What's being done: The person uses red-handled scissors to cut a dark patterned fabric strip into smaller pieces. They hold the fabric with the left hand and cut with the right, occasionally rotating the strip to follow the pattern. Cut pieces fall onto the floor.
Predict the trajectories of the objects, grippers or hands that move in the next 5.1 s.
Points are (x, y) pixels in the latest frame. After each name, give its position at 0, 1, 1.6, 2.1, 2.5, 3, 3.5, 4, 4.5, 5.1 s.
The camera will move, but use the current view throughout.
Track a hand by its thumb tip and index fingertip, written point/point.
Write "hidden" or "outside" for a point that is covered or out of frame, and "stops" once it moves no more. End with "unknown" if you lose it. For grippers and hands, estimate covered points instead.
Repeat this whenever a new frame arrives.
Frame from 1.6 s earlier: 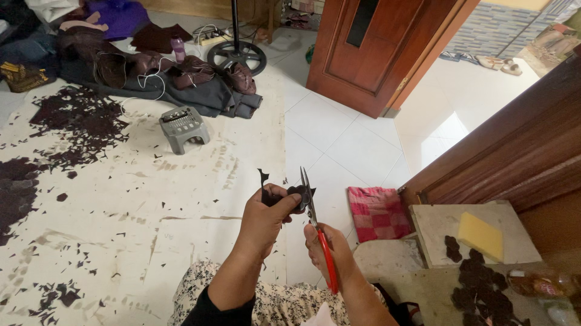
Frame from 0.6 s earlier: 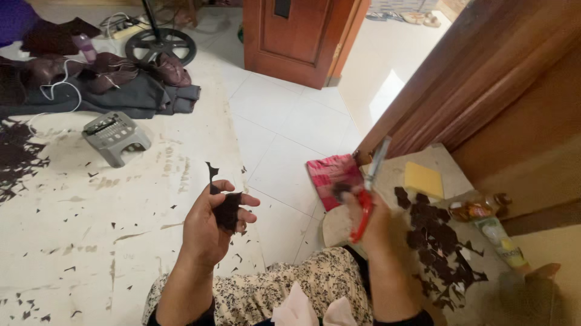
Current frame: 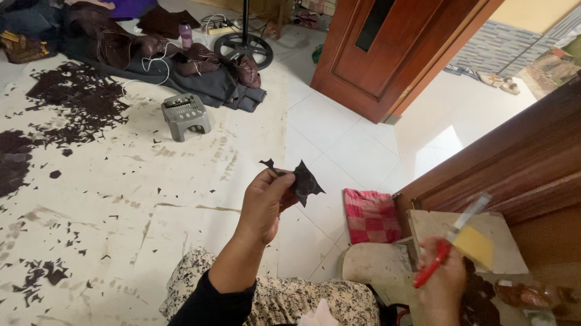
red-handled scissors: (449, 240) (326, 178) (299, 225) (296, 219) (304, 218) (306, 216) (310, 217) (312, 214) (316, 214) (307, 220)
dark fabric strip: (301, 181) (274, 183) (269, 176) (268, 175) (277, 171) (282, 169) (288, 173) (291, 175) (296, 177) (283, 178)
left hand: (289, 176)/(290, 175) (277, 193)/(274, 181) (272, 179)/(266, 171) (273, 180)/(271, 175) (277, 179)/(276, 172) (283, 177)/(280, 171) (286, 179)/(281, 177) (292, 181)/(284, 182) (296, 182)/(288, 186) (282, 178)/(277, 179)
right hand: (433, 240)/(433, 241) (300, 196)/(304, 187) (286, 229)/(286, 235) (282, 220)/(288, 235) (292, 219)/(294, 232) (297, 214)/(296, 229) (302, 216)/(300, 232) (303, 213)/(302, 232) (310, 212)/(306, 234) (296, 218)/(298, 237)

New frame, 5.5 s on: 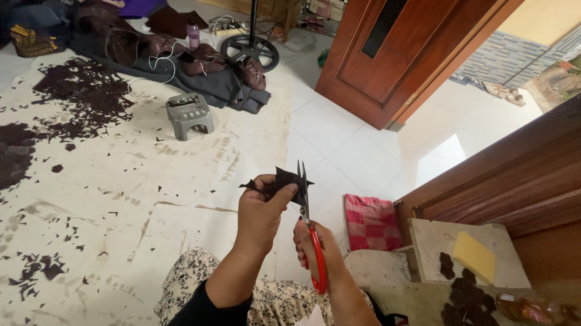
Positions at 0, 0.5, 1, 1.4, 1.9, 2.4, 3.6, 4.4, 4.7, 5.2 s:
left hand: (291, 187)/(285, 182) (288, 184)/(282, 180) (285, 179)/(284, 175) (297, 185)/(296, 177) (300, 186)/(297, 182) (296, 187)/(297, 180) (300, 188)/(297, 189) stops
right hand: (300, 220)/(298, 242) (302, 222)/(299, 244) (296, 225)/(300, 246) (303, 222)/(303, 242) (308, 222)/(306, 244) (307, 223)/(307, 242) (304, 220)/(304, 240) (301, 232)/(300, 247) (305, 233)/(304, 251) (306, 229)/(308, 250)

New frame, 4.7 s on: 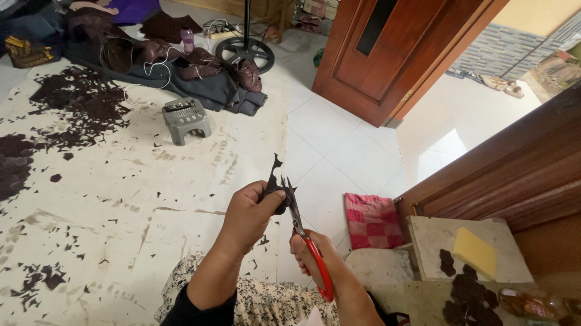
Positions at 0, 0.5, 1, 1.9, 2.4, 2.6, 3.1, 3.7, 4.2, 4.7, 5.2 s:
red-handled scissors: (302, 235) (305, 234) (308, 232) (307, 234) (306, 235) (305, 233) (306, 232) (308, 234) (312, 228) stops
dark fabric strip: (278, 189) (280, 188) (285, 185) (285, 186) (283, 187) (284, 188) (283, 182) (282, 186) (294, 186) (299, 185) (291, 184)
left hand: (281, 192)/(285, 196) (284, 190)/(288, 194) (289, 192)/(292, 195) (287, 192)/(288, 200) (285, 192)/(286, 200) (286, 195)/(288, 200) (285, 188)/(288, 189) (285, 191)/(287, 193) (293, 194)/(294, 192) (299, 195)/(295, 198) (291, 193)/(288, 191)
right hand: (295, 236)/(295, 254) (295, 232)/(299, 253) (300, 231)/(297, 247) (297, 235)/(299, 251) (297, 234)/(301, 253) (297, 233)/(298, 250) (296, 233)/(298, 249) (299, 232)/(304, 252) (306, 228)/(303, 245) (309, 225)/(305, 242) (303, 228)/(304, 248)

